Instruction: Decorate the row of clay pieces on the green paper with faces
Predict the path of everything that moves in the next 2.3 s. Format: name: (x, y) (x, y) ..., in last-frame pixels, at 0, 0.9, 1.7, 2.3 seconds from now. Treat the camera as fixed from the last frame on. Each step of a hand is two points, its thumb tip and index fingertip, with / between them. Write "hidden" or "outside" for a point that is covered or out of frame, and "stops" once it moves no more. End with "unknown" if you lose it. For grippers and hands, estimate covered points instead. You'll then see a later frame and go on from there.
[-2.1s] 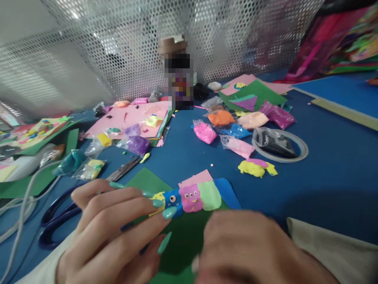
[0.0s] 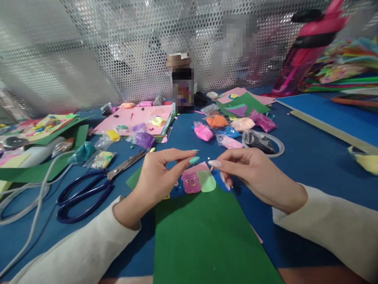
tiny white clay bit: (198, 151) (197, 157) (198, 170) hidden
left hand: (192, 160)/(198, 155) (191, 161)/(196, 160) (199, 171)/(198, 171) (194, 166)/(194, 167)
right hand: (210, 164)/(214, 171) (215, 249)/(216, 256) (217, 243)/(217, 250) (209, 201)/(208, 204)

